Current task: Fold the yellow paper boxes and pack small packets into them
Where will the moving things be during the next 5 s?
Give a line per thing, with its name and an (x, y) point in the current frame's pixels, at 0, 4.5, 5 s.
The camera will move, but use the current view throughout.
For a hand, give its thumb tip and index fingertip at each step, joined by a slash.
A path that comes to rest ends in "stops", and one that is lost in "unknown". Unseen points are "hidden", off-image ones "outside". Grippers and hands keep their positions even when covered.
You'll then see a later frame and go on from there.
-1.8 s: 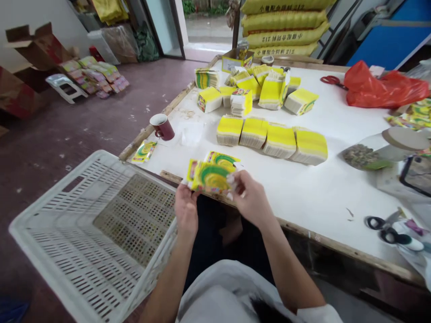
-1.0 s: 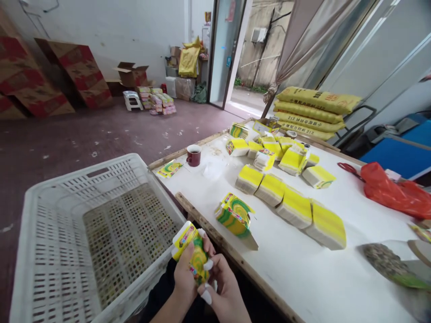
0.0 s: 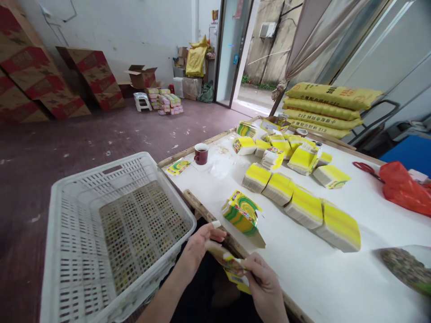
left hand: (200, 232)/(220, 229) (238, 205)/(231, 201) (237, 205)/(231, 201)
right hand: (241, 269)/(234, 267) (252, 228)/(260, 214) (244, 225)/(251, 217)

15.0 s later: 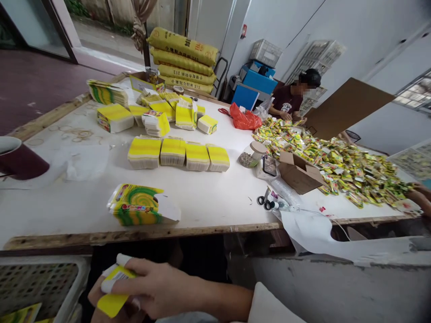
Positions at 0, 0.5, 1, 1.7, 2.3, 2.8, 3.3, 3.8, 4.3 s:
yellow paper box with green swirl: (118, 289) (129, 290) outside outside stops
yellow paper box with green swirl: hidden hidden (138, 201) (118, 236) (82, 297) (116, 284) (130, 299) (146, 290) (137, 283)
right hand: (127, 302)/(108, 295) (145, 286)/(136, 287) (154, 242)/(155, 227) (154, 235)/(156, 232) (124, 317)/(138, 280) (131, 294)/(140, 275) (153, 293)/(143, 315) (146, 290)/(136, 261) (151, 285)/(145, 247)

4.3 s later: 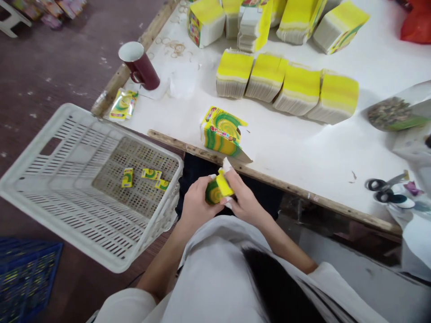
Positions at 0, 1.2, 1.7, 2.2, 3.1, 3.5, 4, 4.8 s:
yellow paper box with green swirl: (219, 188) (141, 153) stops
yellow paper box with green swirl: (224, 124) (224, 120) (192, 187) (190, 181) (212, 187) (221, 188) (211, 191) (214, 189)
left hand: (222, 196)/(215, 179) (201, 182)/(188, 163) (194, 181)/(203, 170) unknown
right hand: (222, 194)/(221, 166) (236, 145)/(242, 138) (215, 198)/(221, 187) (206, 200)/(204, 189) (222, 196)/(216, 195) (221, 190)/(204, 180) (218, 194)/(206, 178) (215, 197)/(216, 168)

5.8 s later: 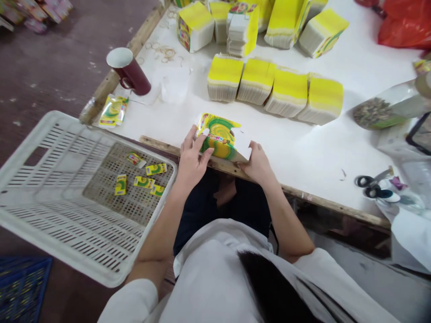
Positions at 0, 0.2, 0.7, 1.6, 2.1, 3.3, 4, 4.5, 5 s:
yellow paper box with green swirl: (220, 129) (218, 123) (212, 123) (185, 173) (177, 184) (220, 188) (209, 189) (211, 184) hidden
stack of flat yellow-green box blanks: (220, 138) (218, 132) (211, 132) (216, 130) stops
left hand: (213, 149)/(209, 133) (211, 145)/(205, 128) (212, 145)/(204, 129) (177, 171)/(180, 152) (150, 183)/(181, 175) (218, 199)/(211, 178) (214, 197)/(205, 178) (210, 195)/(196, 173) (168, 186)/(140, 178)
right hand: (239, 163)/(243, 143) (238, 154)/(243, 133) (229, 131)/(229, 124) (209, 185)/(212, 183) (190, 210)/(201, 194) (221, 187)/(204, 173) (218, 191)/(208, 177) (214, 197)/(220, 161) (224, 132)/(228, 126)

